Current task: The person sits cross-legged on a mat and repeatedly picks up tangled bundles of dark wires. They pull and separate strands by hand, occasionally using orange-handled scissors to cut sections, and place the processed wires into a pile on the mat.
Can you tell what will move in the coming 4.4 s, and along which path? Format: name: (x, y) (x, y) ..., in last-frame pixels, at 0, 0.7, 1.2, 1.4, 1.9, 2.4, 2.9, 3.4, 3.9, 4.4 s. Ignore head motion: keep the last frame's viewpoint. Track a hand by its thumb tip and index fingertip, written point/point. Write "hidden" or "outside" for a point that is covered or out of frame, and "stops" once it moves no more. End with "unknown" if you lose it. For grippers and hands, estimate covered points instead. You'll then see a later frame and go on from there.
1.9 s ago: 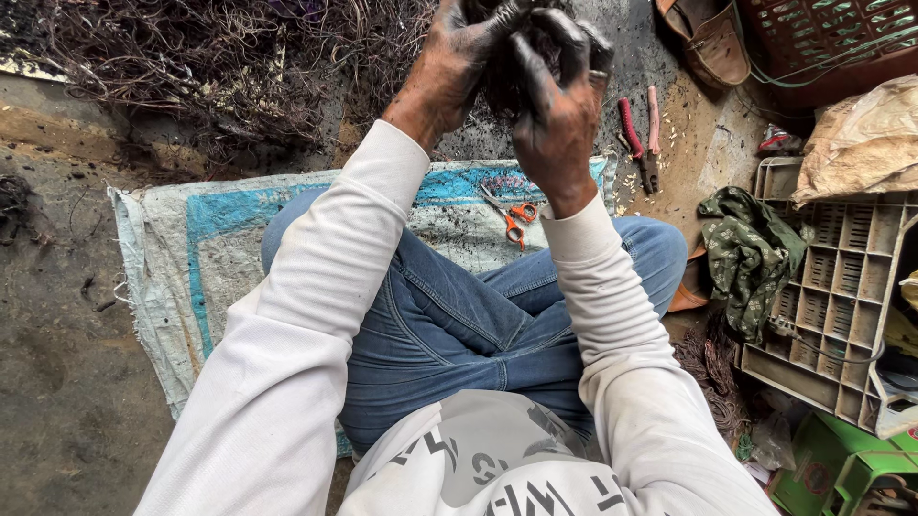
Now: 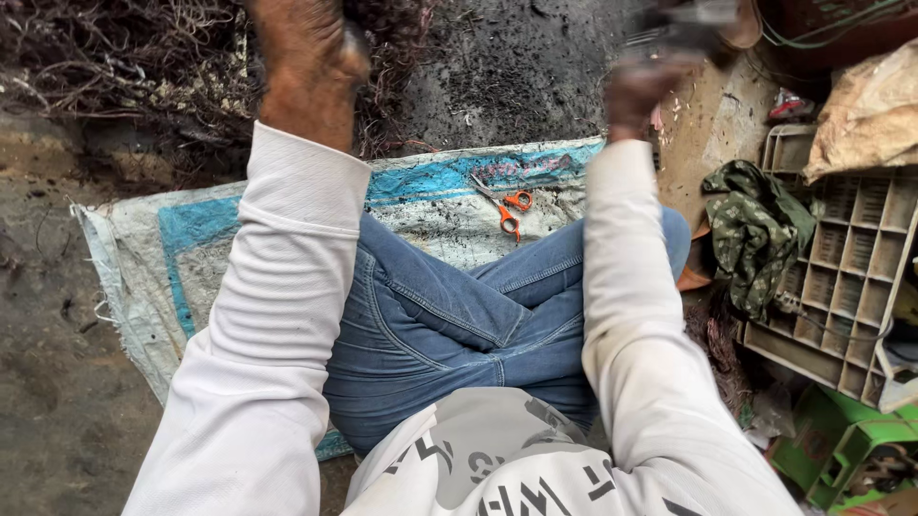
dark tangled wire clump: hidden hidden hidden hidden (381, 14) (391, 19) (393, 26) (400, 21) (441, 25) (495, 47)
reddish copper wire bundle: hidden (578, 49) (563, 51) (589, 42) (575, 38) (606, 44) (653, 51) (579, 55) (594, 35) (628, 33)
right hand: (628, 54)/(667, 24) (602, 83)/(600, 60) (572, 48)/(588, 24) (615, 24)/(625, 18) (598, 58)/(609, 47) (635, 53)/(636, 56) (664, 54)/(676, 40) (600, 78)/(602, 80) (613, 84)/(632, 36) (663, 49)/(663, 38)

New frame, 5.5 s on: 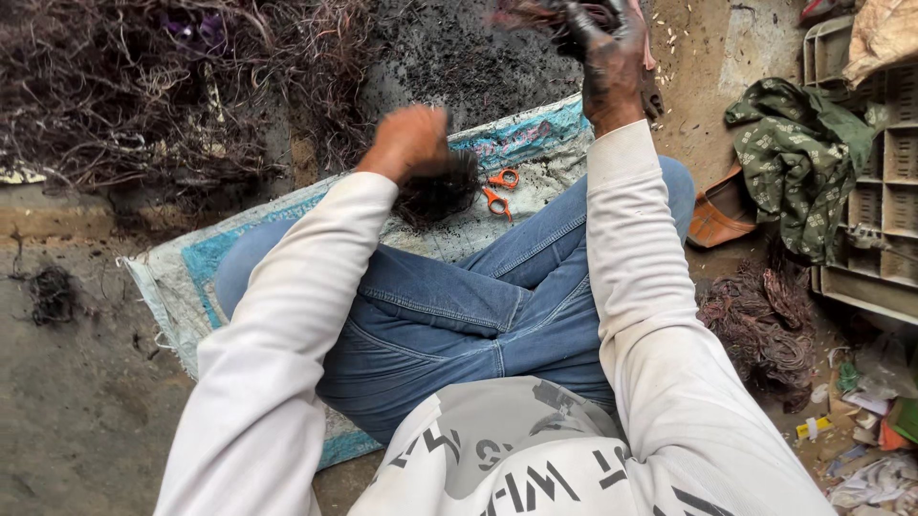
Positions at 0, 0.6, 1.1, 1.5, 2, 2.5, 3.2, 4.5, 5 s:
dark tangled wire clump: (438, 186) (406, 184) stops
reddish copper wire bundle: (542, 14) (480, 37) (484, 19) (498, 15) (486, 18) (484, 18) (457, 23) (462, 25) (458, 43)
left hand: (461, 155)/(433, 129) (454, 54)/(456, 37) (436, 47)/(443, 38) (458, 54)/(456, 45) (446, 46)/(449, 39) (444, 52)/(443, 18) (435, 50)/(424, 34) (438, 61)/(431, 18) (450, 57)/(446, 40)
right hand: (583, 10)/outside (507, 33)/(506, 22) (510, 39)/(511, 29) (471, 48)/(501, 24) (476, 48)/(491, 31) (475, 39)/(484, 29) (468, 47)/(461, 19) (478, 41)/(479, 10) (466, 45)/(457, 38)

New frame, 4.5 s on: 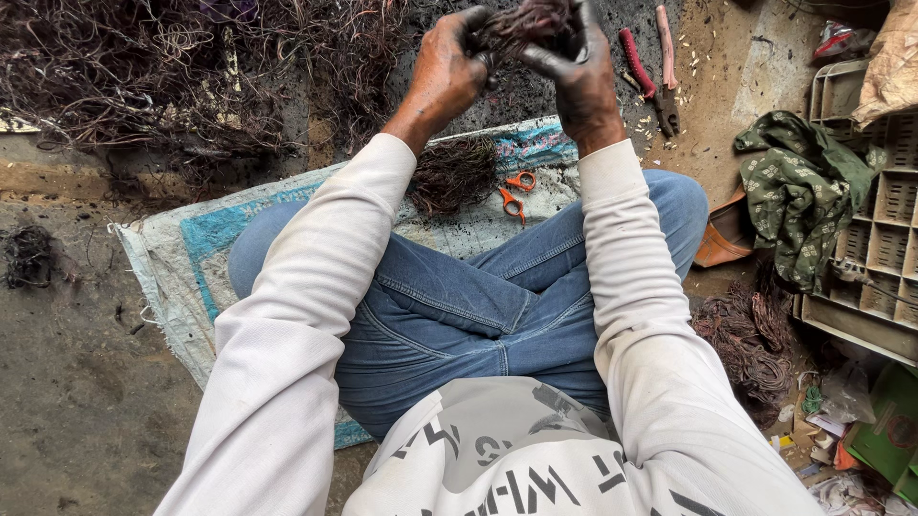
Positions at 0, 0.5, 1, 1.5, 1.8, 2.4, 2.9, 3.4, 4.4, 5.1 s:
reddish copper wire bundle: (522, 26) (516, 43) (519, 50) (522, 43) (525, 34) (524, 44) (518, 24) (524, 33) (504, 18) (532, 46)
left hand: (489, 59)/(487, 15) (504, 56)/(502, 39) (501, 42)/(508, 34) (494, 43)/(495, 27) (489, 33)/(491, 19) (495, 54)/(495, 47) (485, 43)/(483, 38) (488, 36)/(489, 42) (495, 54)/outside (506, 50)/(518, 56)
right hand: (540, 43)/(544, 13) (526, 46)/(519, 37) (545, 26)/(538, 26) (559, 27)/(550, 14) (579, 24)/(568, 2) (543, 39)/(546, 13) (595, 5)/outside (567, 32)/(588, 0) (594, 21)/outside (554, 38)/(577, 5)

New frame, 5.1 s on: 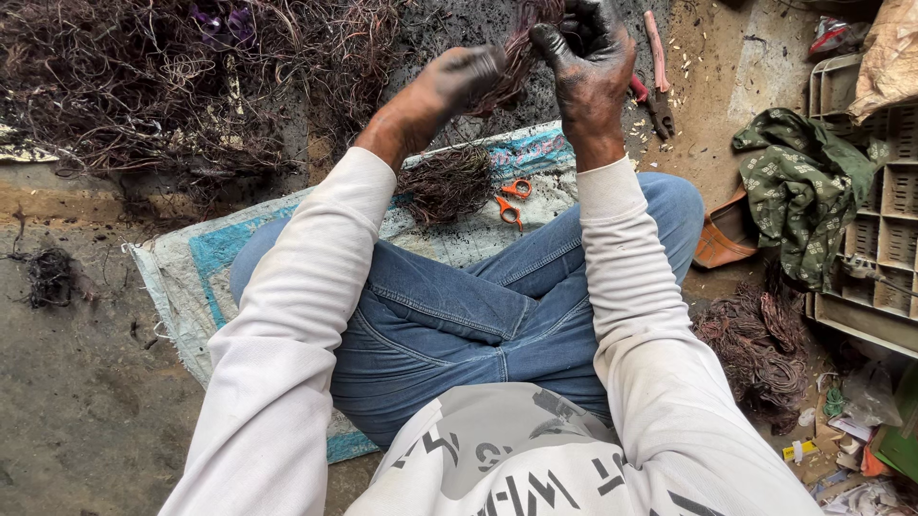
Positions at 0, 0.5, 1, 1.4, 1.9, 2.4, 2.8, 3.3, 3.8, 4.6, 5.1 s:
reddish copper wire bundle: (519, 52) (500, 31) (504, 35) (503, 40) (497, 34) (522, 41) (519, 36) (523, 25) stops
left hand: (493, 57)/(508, 62) (495, 50)/(497, 36) (507, 75)/(519, 53) (501, 63)/(508, 51) (494, 61)/(502, 42) (483, 59)/(482, 26) (489, 54)/(489, 40) (466, 37)/(458, 15) (453, 46)/(443, 16) (458, 40)/(454, 20) (429, 24)/(425, 7)
right hand: (541, 43)/(561, 10) (513, 52)/(521, 28) (509, 49)/(518, 29) (529, 44)/(531, 41) (556, 32)/outside (558, 32)/(571, 12) (546, 33)/(555, 11) (545, 42)/(542, 17) (538, 41)/(550, 16) (546, 33)/(558, 10) (555, 33)/(564, 12)

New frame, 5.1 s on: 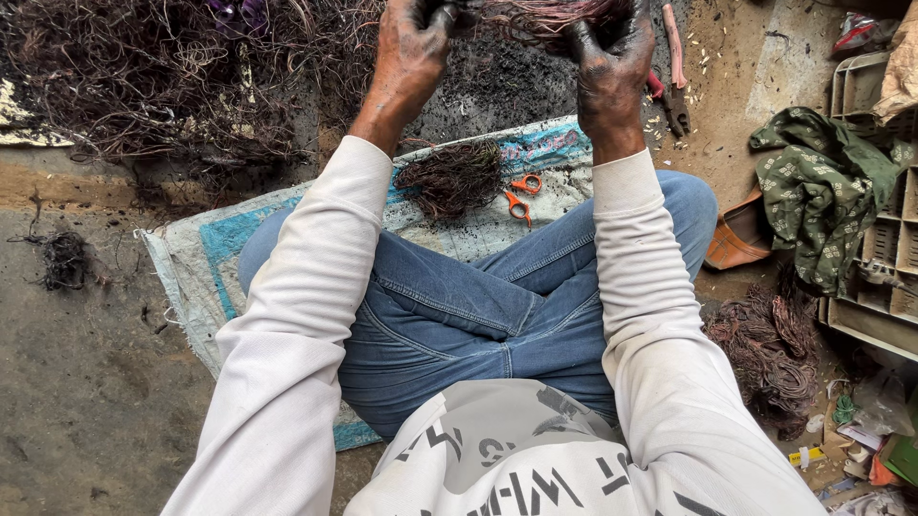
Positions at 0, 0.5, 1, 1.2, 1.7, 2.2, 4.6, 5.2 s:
reddish copper wire bundle: (542, 17) (542, 19) (555, 17) (551, 31) (527, 69) (547, 51) hidden outside
left hand: (445, 11)/outside (460, 19)/(460, 3) (464, 10)/outside (480, 27)/(481, 18) (491, 43)/(498, 29) (484, 25)/(490, 8) outside (473, 2)/outside
right hand: (576, 22)/(586, 0) (577, 20)/outside (586, 19)/outside (585, 18)/outside (507, 68)/(499, 46) (532, 57)/(533, 48) unknown

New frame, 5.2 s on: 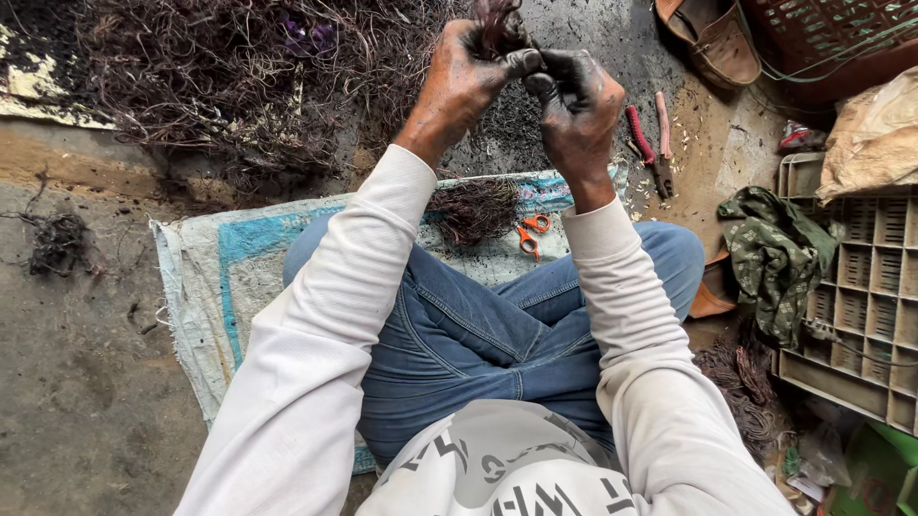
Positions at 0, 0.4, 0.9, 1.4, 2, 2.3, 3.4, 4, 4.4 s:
reddish copper wire bundle: (496, 26) (496, 26) (487, 28) (497, 27) (471, 30) (498, 25) (516, 57) stops
left hand: (532, 59)/(502, 35) (531, 56)/(488, 36) (526, 53)/(479, 33) (536, 57)/(489, 38) (500, 47)/(483, 45) (512, 53)/(513, 23) (520, 80)/(515, 78) (513, 72)/(523, 57) (518, 73)/(520, 70)
right hand: (532, 65)/(532, 57) (548, 58)/(539, 58) (566, 44)/(546, 43) (539, 63)/(544, 55) (595, 58)/(579, 41) (603, 66)/(588, 57) (552, 84)/(552, 77) (547, 86)/(539, 78) (544, 81)/(547, 76)

